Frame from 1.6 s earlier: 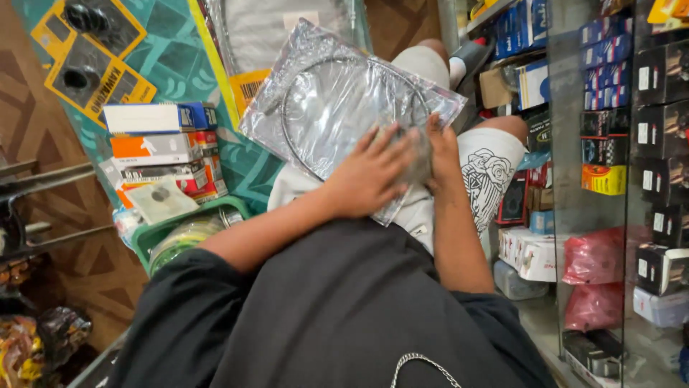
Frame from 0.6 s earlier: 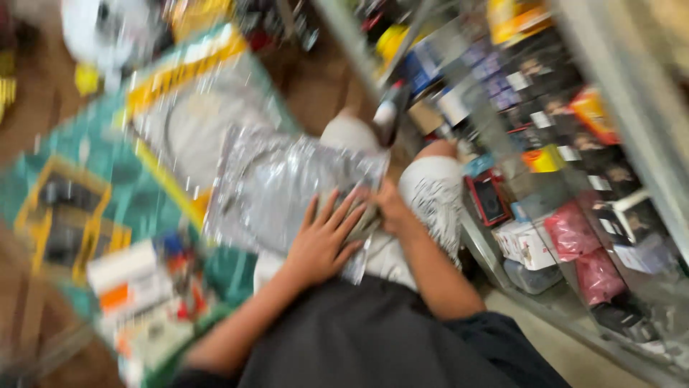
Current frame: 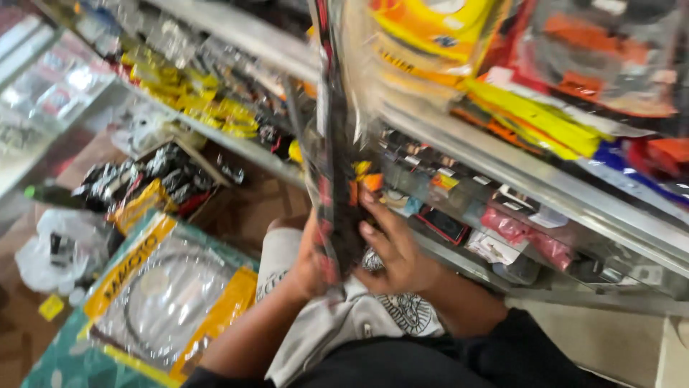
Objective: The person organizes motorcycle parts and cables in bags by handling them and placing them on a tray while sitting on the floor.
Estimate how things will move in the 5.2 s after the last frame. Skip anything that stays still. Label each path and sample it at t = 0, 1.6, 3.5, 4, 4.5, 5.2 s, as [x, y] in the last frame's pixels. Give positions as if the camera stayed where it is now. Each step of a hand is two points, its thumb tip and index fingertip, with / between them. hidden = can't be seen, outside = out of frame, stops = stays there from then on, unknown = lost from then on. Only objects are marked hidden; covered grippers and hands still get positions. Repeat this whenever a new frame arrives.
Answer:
yellow and clear Makoto cable bag: [170, 299] [170, 299] [262, 272] [253, 271] [250, 266] [241, 284]
small gray wiping cloth: [310, 162] [196, 308] [253, 315] [243, 311] [243, 308] [240, 327]
left hand: [330, 220]/[350, 192] [208, 327]/[185, 315] [266, 320]/[251, 316] [257, 315]/[241, 312] [259, 314]/[243, 311] [257, 326]/[240, 325]
right hand: [354, 256]/[370, 220] [349, 114]/[339, 114] [436, 152]/[387, 124] unknown

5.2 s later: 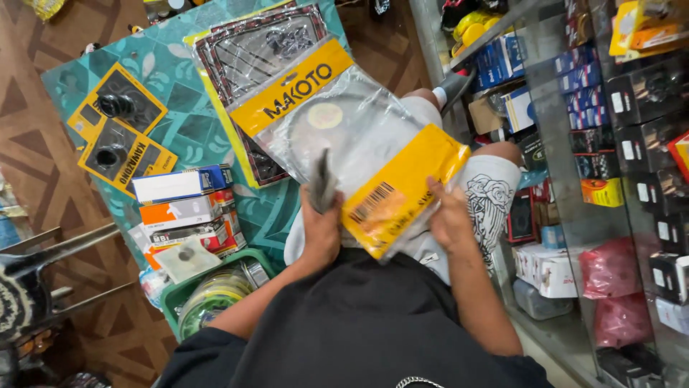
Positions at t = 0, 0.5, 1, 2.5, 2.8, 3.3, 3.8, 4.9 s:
yellow and clear Makoto cable bag: [350, 149] [351, 157] [352, 160] [352, 166] [348, 159] [349, 159] [344, 165] [343, 156]
small gray wiping cloth: [321, 183] [292, 131] [299, 160] [305, 64] [321, 72] [347, 86] [371, 98] [438, 181]
left hand: [336, 195]/[321, 182] [299, 147]/[287, 122] [320, 173]/[303, 138] [321, 84]/[310, 60] [430, 153]/[443, 135] [442, 150]/[445, 144] [375, 109]/[378, 92] [438, 211]/[438, 165]
right hand: [430, 179]/[442, 162] [411, 189]/[413, 164] [411, 191]/[418, 164] [413, 193]/[416, 169] [413, 193]/[417, 168] [452, 172]/[425, 161] [439, 172]/[422, 164] [468, 167]/[429, 154]

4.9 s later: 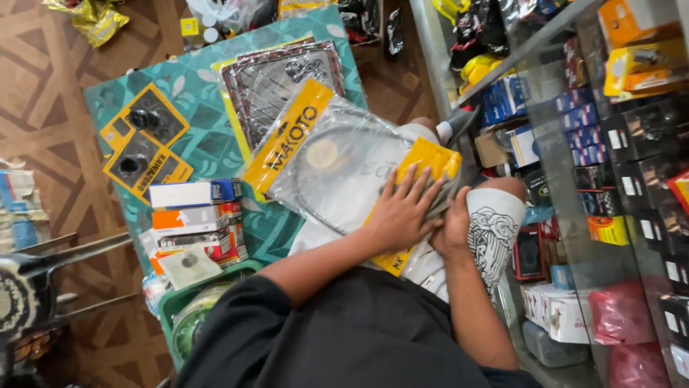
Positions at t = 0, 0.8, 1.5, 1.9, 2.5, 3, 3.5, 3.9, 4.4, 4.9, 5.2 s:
yellow and clear Makoto cable bag: [350, 172] [363, 171] [366, 177] [357, 180] [356, 177] [353, 178] [355, 171] [346, 177] [351, 176] [346, 179] [406, 172]
small gray wiping cloth: [439, 198] [332, 136] [346, 144] [409, 159] [369, 119] [353, 114] [336, 109] [391, 167] [328, 158] [386, 240] [275, 175]
left hand: [440, 227]/[439, 182] [341, 157]/[330, 133] [345, 166]/[346, 145] [409, 172]/[413, 146] [372, 136]/[371, 109] [426, 185]/[436, 168] [338, 128]/[339, 106] [395, 188]/[398, 163] [331, 175]/[334, 153] [365, 246]/[379, 241] [274, 174]/[280, 166]
right hand: [469, 187]/[432, 175] [424, 202]/[424, 184] [425, 203]/[425, 187] [422, 206]/[423, 190] [420, 207]/[421, 188] [426, 205]/[424, 190] [419, 209]/[418, 188] [427, 202]/[415, 188] [411, 208]/[412, 192] [413, 208]/[412, 193] [465, 218]/[463, 188]

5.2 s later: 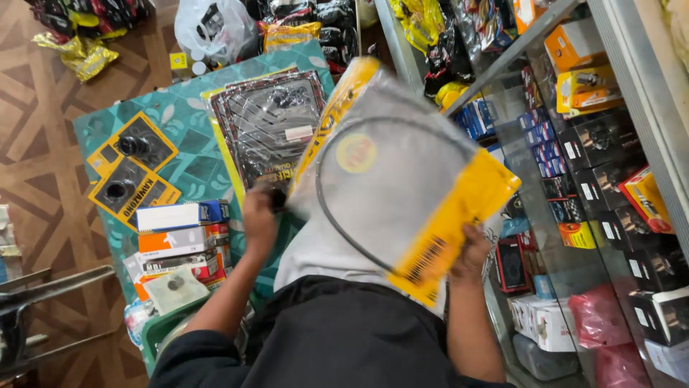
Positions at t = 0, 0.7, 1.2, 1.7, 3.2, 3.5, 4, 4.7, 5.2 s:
yellow and clear Makoto cable bag: [396, 185] [450, 195] [365, 195] [372, 200] [353, 186] [356, 189] [359, 180] [365, 182] [364, 187]
small gray wiping cloth: [271, 196] [265, 158] [261, 132] hidden hidden hidden [431, 240] [403, 221] [316, 166]
left hand: [270, 195]/[276, 188] [383, 194]/[386, 171] [284, 145]/[275, 129] [399, 157]/[398, 141] [448, 186]/[456, 167] [453, 227]/[458, 194] [423, 276]/[431, 235] [385, 243]/[397, 215] [309, 188]/[314, 163]
right hand: [456, 225]/[451, 197] [431, 238]/[408, 231] [453, 205]/[435, 200] [459, 218]/[451, 209] [471, 196]/[443, 177] [480, 191]/[446, 165] [456, 182]/[435, 170] [420, 208]/[422, 197] [416, 214]/[422, 191]

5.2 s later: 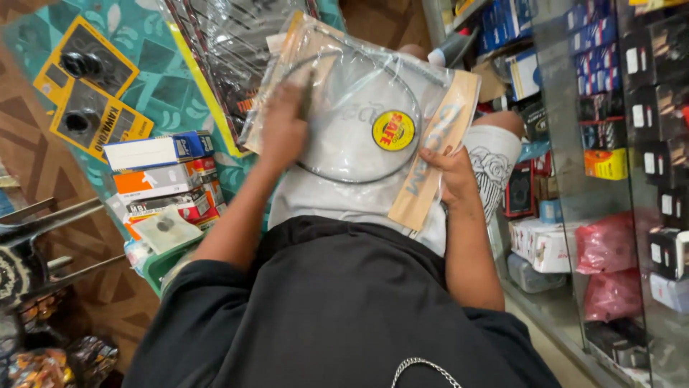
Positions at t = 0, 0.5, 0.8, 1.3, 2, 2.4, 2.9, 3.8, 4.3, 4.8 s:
yellow and clear Makoto cable bag: [361, 121] [355, 122] [346, 128] [351, 125] [375, 133] [434, 135] outside hidden hidden hidden
black and red cable bag with clear back: [235, 52] [235, 52] [235, 52] [235, 52] [235, 52] [235, 52] [235, 52] [235, 52] [242, 45] [270, 65]
small gray wiping cloth: [303, 95] hidden hidden hidden [423, 148] [362, 130] outside [192, 37] [194, 65] [223, 73]
left hand: [296, 123]/[300, 90] [357, 122]/[359, 96] [315, 61]/[296, 31] [417, 137]/[427, 105] [425, 179]/[437, 125] [322, 180]/[365, 144] outside [225, 42]/[194, 22] [231, 70]/[188, 58] [215, 88]/[174, 35]
right hand: [422, 152]/[429, 123] [424, 153]/[429, 130] [416, 157]/[418, 139] [427, 156]/[427, 131] [462, 139]/[449, 130] [520, 143]/[504, 127] outside [645, 82]/[640, 72] unknown

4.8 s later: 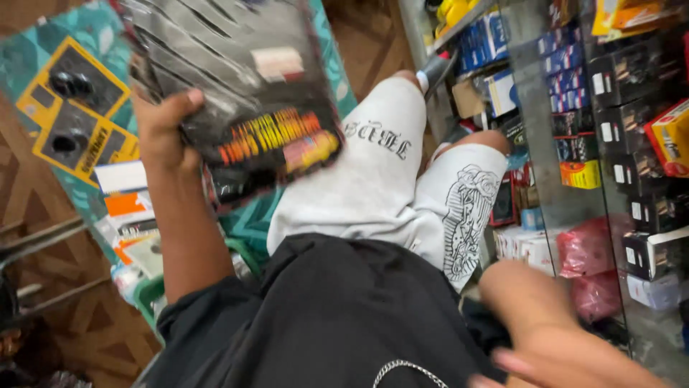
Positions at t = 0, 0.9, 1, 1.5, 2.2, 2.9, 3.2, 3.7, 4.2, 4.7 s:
black and red cable bag with clear back: [237, 81] [389, 90] [412, 110] [393, 105] [375, 140] [362, 145] [359, 148] [374, 137] [375, 143] [379, 138]
small gray wiping cloth: [200, 87] [313, 119] [351, 130] [329, 26] hidden hidden hidden [349, 212] [373, 63] [392, 211]
left hand: [189, 102]/[148, 50] [371, 138]/[328, 105] [394, 149]/[362, 108] [332, 50]/[336, 16] [415, 92]/[421, 64] [421, 123]/[427, 118] [382, 84]/[390, 67] [320, 221]/[343, 198] [370, 91]/[370, 58] [373, 231]/[400, 213]
right hand: [510, 375]/[506, 348] [413, 144]/[424, 104] [424, 151]/[422, 103] [438, 137]/[433, 126] [405, 148]/[405, 130] [400, 152]/[405, 129] [398, 153]/[398, 134] [414, 139]/[417, 118] [409, 142]/[416, 117] [416, 136]/[411, 117]

